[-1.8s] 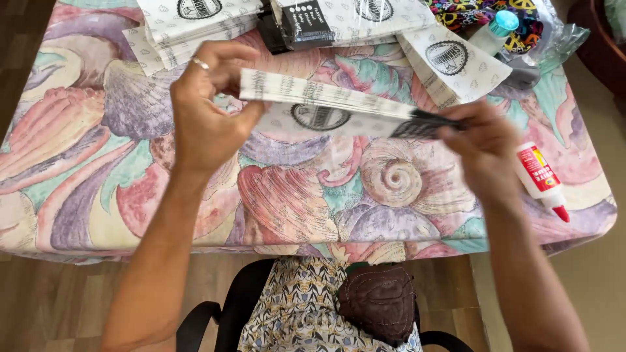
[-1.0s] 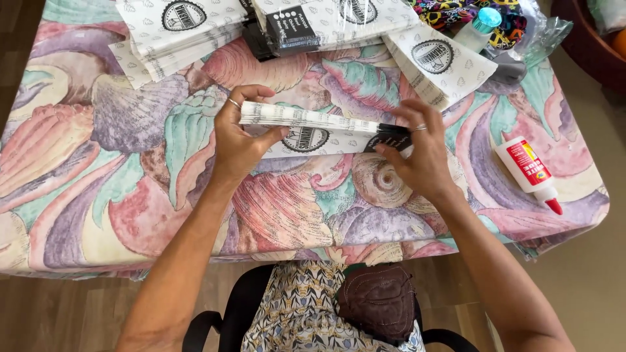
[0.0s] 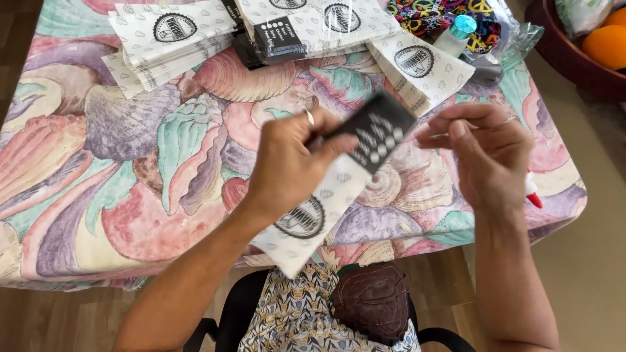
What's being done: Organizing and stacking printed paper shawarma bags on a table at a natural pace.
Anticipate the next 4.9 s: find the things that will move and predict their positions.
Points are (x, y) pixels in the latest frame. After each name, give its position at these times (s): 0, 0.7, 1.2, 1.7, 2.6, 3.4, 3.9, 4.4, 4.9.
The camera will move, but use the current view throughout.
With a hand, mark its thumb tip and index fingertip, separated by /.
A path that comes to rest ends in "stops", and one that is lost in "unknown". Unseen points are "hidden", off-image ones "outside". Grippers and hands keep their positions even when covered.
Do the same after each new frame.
thin stack of shawarma bags: (331, 188) (472, 145) (444, 38) (399, 46) (436, 42) (429, 56) (419, 59) (405, 69) (411, 129)
small stack of shawarma bags: (416, 65) (416, 65) (416, 65) (437, 65) (481, 67) hidden hidden hidden hidden
plastic-wrapped pack of shawarma bags: (315, 25) (315, 25) (302, 8) outside (301, 1) (317, 22) stops
left hand: (351, 145)/(342, 148) (351, 89)/(352, 68) (330, 36)/(362, 4) outside (334, 22)/outside (409, 96)/(381, 54) (402, 100)/(384, 65) (393, 96)/(380, 69) (393, 146)/(384, 135)
right hand: (449, 128)/(442, 118) (485, 137)/(497, 118) (453, 25)/(461, 4) (405, 42)/(405, 36) (451, 33)/(468, 7) (380, 125)/(407, 78) (370, 115)/(385, 86) (396, 122)/(396, 96) (431, 158)/(436, 151)

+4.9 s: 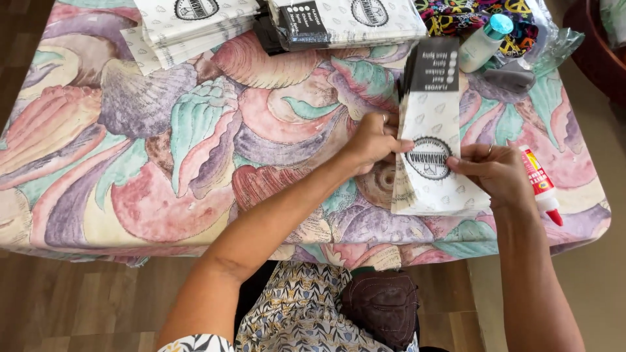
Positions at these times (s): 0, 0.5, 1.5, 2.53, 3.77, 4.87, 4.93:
thin stack of shawarma bags: (433, 132) (442, 147) (427, 151) stops
plastic-wrapped pack of shawarma bags: (344, 20) (344, 20) outside outside (129, 153) stops
thick stack of shawarma bags: (272, 41) (272, 41) (272, 41) (272, 41) (332, 37) (347, 50) (353, 60)
left hand: (409, 148)/(401, 135) (371, 105)/(358, 91) outside outside (331, 39)/(342, 54) (355, 46)/(313, 4) (356, 57)/(313, 10)
right hand: (449, 163)/(455, 157) (459, 167)/(472, 168) (336, 25)/(336, 32) outside outside (350, 53)/(361, 38) (346, 71)/(364, 48)

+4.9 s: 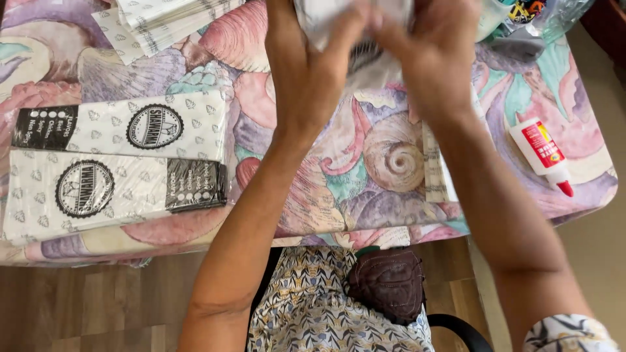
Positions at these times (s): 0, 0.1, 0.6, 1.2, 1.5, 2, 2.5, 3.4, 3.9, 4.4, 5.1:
thick stack of shawarma bags: (357, 34) (363, 45) (365, 58) (371, 74) (379, 76) (377, 76) (378, 79) (380, 89) (376, 76) (384, 101) (391, 105)
left hand: (369, 31)/outside (369, 43)/outside (381, 72)/(336, 5) (381, 102)/outside (375, 99)/outside (385, 100)/(345, 11) (391, 107)/(362, 56) (391, 128)/(370, 100) (403, 112)/(376, 67) (387, 145)/(357, 81) (398, 152)/(365, 92)
right hand: (362, 39)/(375, 21) (358, 59)/(376, 31) (346, 100)/(372, 52) (351, 132)/(382, 85) (355, 117)/(394, 49) (362, 131)/(368, 124) (366, 123)/(379, 88) (371, 153)/(381, 114) (417, 143)/(440, 102) (381, 156)/(462, 82) (372, 170)/(383, 115)

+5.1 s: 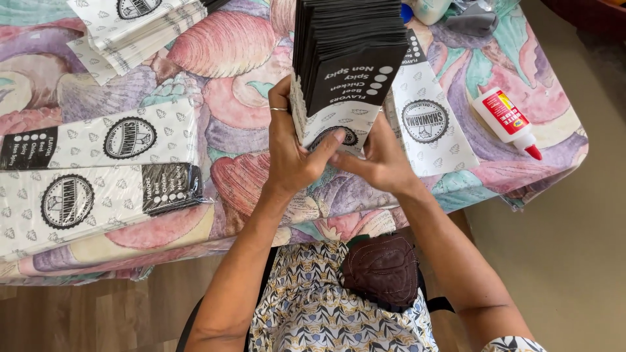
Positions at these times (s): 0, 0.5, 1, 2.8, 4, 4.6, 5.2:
thick stack of shawarma bags: (342, 93) (394, 86) (349, 107) (357, 98) stops
loose stack of shawarma bags: (139, 27) (139, 27) (139, 27) outside outside (217, 54) (272, 83)
left hand: (343, 133)/(304, 80) (322, 143)/(272, 109) (329, 123)/(323, 111) (141, 5)/outside outside (274, 107)/(296, 122) (275, 153)/(215, 100)
right hand: (330, 155)/(331, 101) (363, 115)/(376, 91) (369, 117)/(366, 119) unknown

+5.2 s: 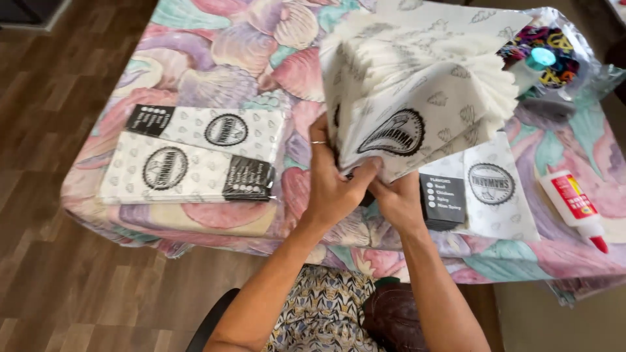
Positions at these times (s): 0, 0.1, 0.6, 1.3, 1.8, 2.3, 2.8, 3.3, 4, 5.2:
loose stack of shawarma bags: (406, 108) (395, 121) (410, 123) (395, 113) (404, 120) (402, 118) (410, 121) (397, 109) (349, 151) (379, 135)
left hand: (377, 165)/(341, 112) (382, 180)/(345, 117) (383, 172)/(351, 107) (387, 174)/(345, 114) (392, 186)/(356, 122) (374, 163)/(356, 134) (386, 179)/(330, 106) (379, 154)/(345, 105) (337, 168)/(332, 151) (374, 160)/(337, 86)
right hand: (361, 163)/(369, 140) (351, 177)/(365, 144) (352, 170)/(371, 133) (353, 185)/(360, 157) (364, 192)/(379, 157) (363, 182)/(380, 150) (383, 186)/(384, 206) (389, 150)/(398, 139) (389, 184)/(429, 156) (371, 172)/(387, 125)

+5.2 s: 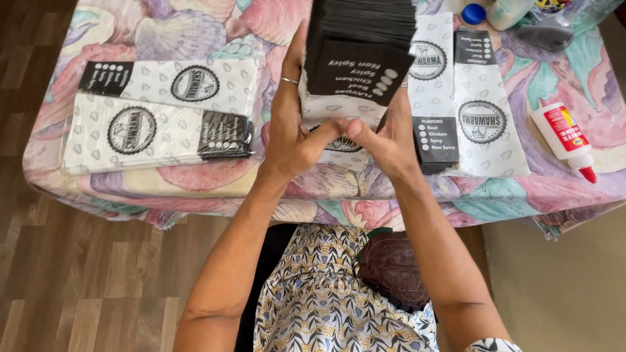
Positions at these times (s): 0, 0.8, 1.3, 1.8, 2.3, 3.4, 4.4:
loose stack of shawarma bags: (354, 83) (330, 142) (345, 68) (354, 118) (356, 106) (367, 93) (352, 95)
left hand: (350, 113)/(300, 26) (268, 96)/(298, 109) (323, 86)/(306, 83) (313, 105)/(321, 101) (332, 89)/(322, 62) (352, 82)/(347, 77) (337, 88)/(338, 82)
right hand: (346, 126)/(364, 73) (395, 111)/(374, 107) (428, 64)/(489, 8) (426, 84)/(393, 92) (363, 96)/(366, 86) (483, 101)/(514, 72) (452, 111)/(514, 62)

